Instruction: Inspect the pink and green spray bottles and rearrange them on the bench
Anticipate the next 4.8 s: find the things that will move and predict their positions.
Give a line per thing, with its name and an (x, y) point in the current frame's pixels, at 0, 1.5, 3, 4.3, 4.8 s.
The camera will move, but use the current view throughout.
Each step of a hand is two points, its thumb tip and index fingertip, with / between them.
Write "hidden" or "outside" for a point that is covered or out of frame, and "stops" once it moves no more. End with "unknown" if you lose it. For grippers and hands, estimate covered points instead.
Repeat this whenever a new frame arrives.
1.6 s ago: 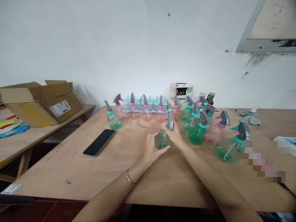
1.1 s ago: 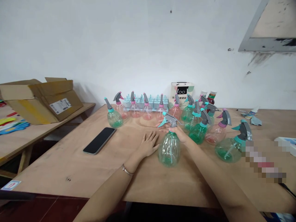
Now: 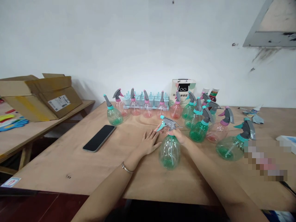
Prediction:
green spray bottle: (169, 147) (214, 144) (214, 141) stops
pink spray bottle: (162, 108) (162, 108) (170, 139) (178, 159) (174, 156)
left hand: (161, 143)/(160, 133) (161, 142)/(159, 133) (176, 152)/(168, 133) unknown
right hand: (166, 132)/(159, 130) (214, 131)/(224, 125) (168, 140)/(175, 119) (174, 136)/(164, 138) (173, 127)/(165, 129)

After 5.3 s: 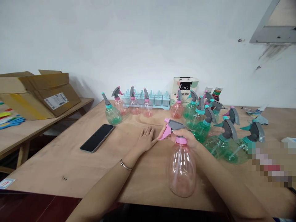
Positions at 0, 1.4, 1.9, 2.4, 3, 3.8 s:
pink spray bottle: (181, 164) (178, 113) (182, 112) stops
pink spray bottle: (148, 107) (148, 107) (147, 105) (158, 121) (173, 131) (173, 143)
left hand: (158, 138)/(156, 129) (159, 135)/(155, 127) (153, 110)/(141, 102) unknown
right hand: (172, 132)/(164, 131) (179, 106)/(193, 99) (169, 125)/(172, 115) (157, 123)/(166, 110) (168, 116)/(165, 112) (171, 115)/(162, 118)

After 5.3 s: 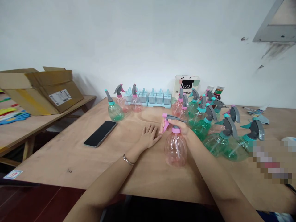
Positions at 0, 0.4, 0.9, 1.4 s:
pink spray bottle: (176, 145) (176, 145) (171, 140) (170, 131)
left hand: (161, 136)/(158, 126) (161, 136)/(157, 127) (160, 135)/(159, 127) (172, 143)/(167, 125)
right hand: (169, 121)/(167, 129) (172, 121)/(171, 127) (167, 121)/(166, 128) (167, 117)/(170, 109)

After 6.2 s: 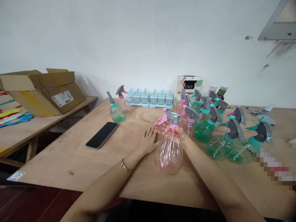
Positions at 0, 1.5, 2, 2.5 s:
pink spray bottle: (170, 148) (200, 142) (196, 143) (196, 143)
green spray bottle: (117, 111) (117, 111) (133, 122) (157, 137)
left hand: (161, 140)/(158, 130) (118, 114)/(104, 111) unknown
right hand: (164, 121)/(162, 120) (198, 136)/(212, 124) (195, 141)/(211, 132) (159, 146)/(169, 123)

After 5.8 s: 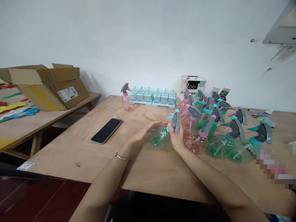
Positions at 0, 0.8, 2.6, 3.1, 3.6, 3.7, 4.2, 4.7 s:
green spray bottle: (164, 134) (168, 103) (172, 99) stops
pink spray bottle: (128, 101) (128, 101) (157, 127) (169, 140) (170, 143) (171, 143) (174, 146) (169, 141)
left hand: (155, 125)/(164, 124) (172, 113)/(162, 104) (161, 136)/(154, 122) (159, 139)/(156, 128) (164, 147)/(162, 133) (164, 147)/(162, 133) (163, 147)/(163, 133) (162, 145)/(163, 133)
right hand: (167, 123)/(169, 117) (169, 130)/(170, 127) (156, 120)/(168, 112) (171, 109)/(162, 113) (168, 115)/(165, 118) (171, 115)/(165, 118) (173, 116)/(166, 118) unknown

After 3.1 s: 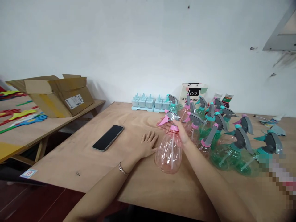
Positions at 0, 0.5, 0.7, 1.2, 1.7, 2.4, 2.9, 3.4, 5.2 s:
pink spray bottle: (170, 149) (171, 153) (171, 153) (175, 156) (170, 150) (165, 144) (165, 137) (165, 127) (161, 170)
left hand: (160, 147)/(158, 136) (165, 155)/(164, 140) (165, 156)/(164, 141) (165, 156)/(164, 140) (164, 153)/(165, 141) (157, 139)/(161, 137) (164, 144)/(163, 131) (165, 132)/(162, 121) (165, 148)/(165, 148)
right hand: (171, 118)/(162, 121) (169, 123)/(166, 127) (171, 124)/(166, 127) (174, 125)/(167, 126) unknown

